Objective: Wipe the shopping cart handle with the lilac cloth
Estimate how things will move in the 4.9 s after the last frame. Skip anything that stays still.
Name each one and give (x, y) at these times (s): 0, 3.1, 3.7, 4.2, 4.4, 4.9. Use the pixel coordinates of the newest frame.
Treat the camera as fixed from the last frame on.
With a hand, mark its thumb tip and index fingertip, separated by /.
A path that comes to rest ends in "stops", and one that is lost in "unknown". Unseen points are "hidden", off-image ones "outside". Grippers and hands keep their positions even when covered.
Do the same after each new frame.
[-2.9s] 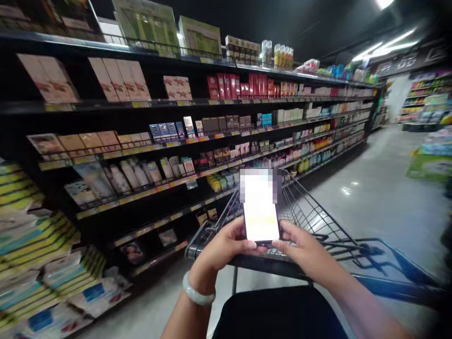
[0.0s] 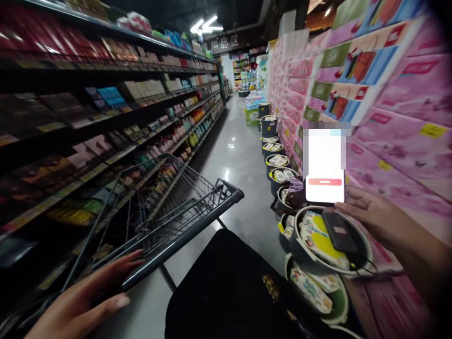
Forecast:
grey wire shopping cart: hidden hidden (126, 209) (126, 226) (135, 220) (138, 219)
lilac cloth: (295, 186) hidden (194, 238) (161, 247) (146, 247) (189, 223)

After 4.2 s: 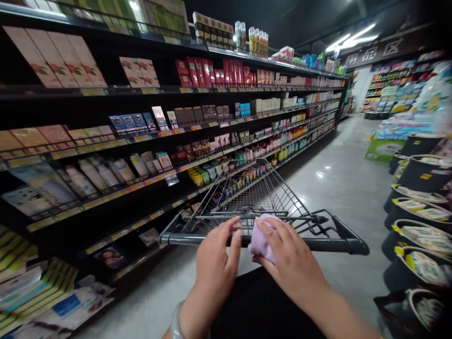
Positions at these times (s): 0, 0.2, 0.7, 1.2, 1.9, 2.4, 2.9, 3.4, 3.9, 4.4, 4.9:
grey wire shopping cart: (254, 205) (256, 204) (252, 203) (249, 200) (250, 199) (249, 202) (245, 201) (237, 200) (233, 200) (229, 201) (224, 209)
lilac cloth: (263, 237) (250, 227) (288, 234) (233, 222) (246, 224) (289, 223) (287, 224) (261, 221) (277, 228) (268, 237) (250, 261)
left hand: (243, 234)/(243, 218) (235, 231)/(240, 239) (210, 231)/(209, 233) (211, 228)/(210, 235) (224, 234)/(227, 234) (214, 231)/(216, 234) (238, 228)/(241, 230) (220, 223)/(222, 228) (212, 221)/(216, 222) (229, 229)/(232, 233) (197, 236)/(201, 244)
right hand: (257, 251)/(255, 220) (243, 248)/(235, 230) (288, 246)/(280, 230) (219, 238)/(214, 226) (230, 249)/(225, 230) (276, 239)/(272, 225) (278, 239)/(272, 224) (244, 238)/(240, 224) (263, 244)/(256, 230) (268, 252)/(256, 242) (262, 281)/(240, 281)

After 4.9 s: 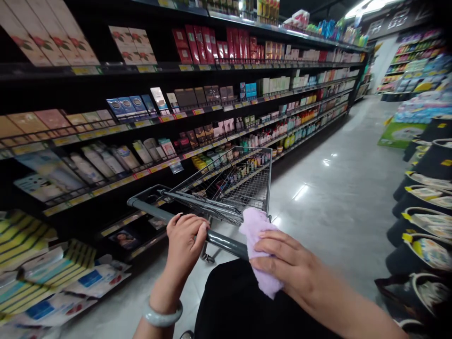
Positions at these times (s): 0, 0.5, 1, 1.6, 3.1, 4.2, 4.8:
grey wire shopping cart: (232, 196) (226, 193) (215, 201) (214, 211) (210, 203) (199, 201) (200, 196)
lilac cloth: (261, 249) (243, 230) (222, 230) (193, 259) (173, 239) (173, 209) (145, 189)
left hand: (204, 224)/(209, 231) (242, 255)/(238, 261) (182, 274)/(179, 285) (127, 296)/(128, 309) (143, 230)/(149, 229) (147, 230)/(150, 229) (149, 232)/(155, 227)
right hand: (275, 269)/(252, 269) (255, 252)/(235, 247) (228, 247)/(216, 241) (194, 271)/(188, 267) (165, 234)/(157, 236) (159, 202)/(160, 200) (145, 193)/(141, 194)

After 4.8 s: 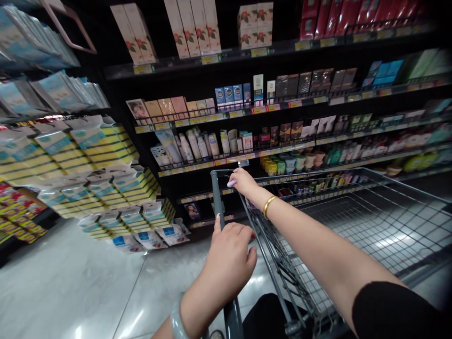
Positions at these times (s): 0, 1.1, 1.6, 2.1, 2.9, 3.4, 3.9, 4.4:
grey wire shopping cart: (339, 235) (379, 261) (363, 228) (352, 220) (345, 232) (357, 247) (362, 245) (348, 239)
lilac cloth: (233, 181) (268, 221) (260, 207) (266, 217) (290, 260) (302, 282) (348, 285) (357, 239)
left hand: (252, 248)/(256, 243) (263, 236)/(250, 207) (257, 215)/(262, 212) (260, 217)/(262, 217) (259, 218)/(261, 217) (253, 215)/(254, 204) (282, 199)/(282, 194) (326, 179)/(328, 180)
right hand: (232, 185)/(229, 185) (272, 225)/(266, 219) (266, 212)/(258, 206) (265, 213)/(257, 205) (289, 251)/(277, 239) (300, 268)/(282, 248) (340, 261)/(320, 244) (353, 212)/(344, 202)

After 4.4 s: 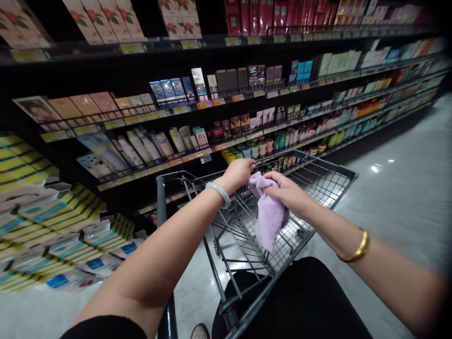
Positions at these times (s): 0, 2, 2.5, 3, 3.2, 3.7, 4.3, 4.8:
grey wire shopping cart: (265, 212) (274, 205) (276, 205) (270, 208) (271, 208) (278, 219) (278, 219) (268, 219)
lilac cloth: (268, 211) hidden hidden (268, 237) (273, 233) (244, 225) (228, 250) (265, 306)
right hand: (265, 191)/(261, 183) (267, 186)/(259, 178) (263, 193)/(253, 182) (259, 197)/(249, 186) (265, 199)/(248, 187) unknown

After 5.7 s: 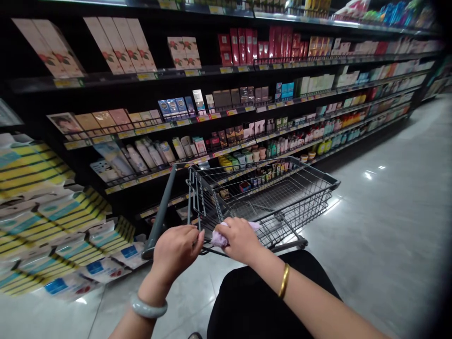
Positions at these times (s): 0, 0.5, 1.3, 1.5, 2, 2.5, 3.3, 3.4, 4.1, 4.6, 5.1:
lilac cloth: (226, 235) (249, 221) (263, 221) (242, 223) (270, 216) (245, 220) (247, 243) (242, 241) (244, 240) (252, 243) (259, 243)
left hand: (203, 234)/(197, 239) (196, 220)/(195, 224) (234, 218)/(227, 226) (233, 218)/(228, 226) (221, 220)/(213, 226) (228, 215)/(220, 220) stops
right hand: (223, 245)/(217, 232) (244, 229)/(240, 214) (266, 221)/(257, 211) (242, 222)/(237, 213) (276, 215)/(267, 206) (245, 229)/(235, 220) (248, 242)/(241, 238) (242, 241)/(236, 238) (252, 239)/(250, 229) (256, 236)/(260, 234) (261, 239)/(266, 237)

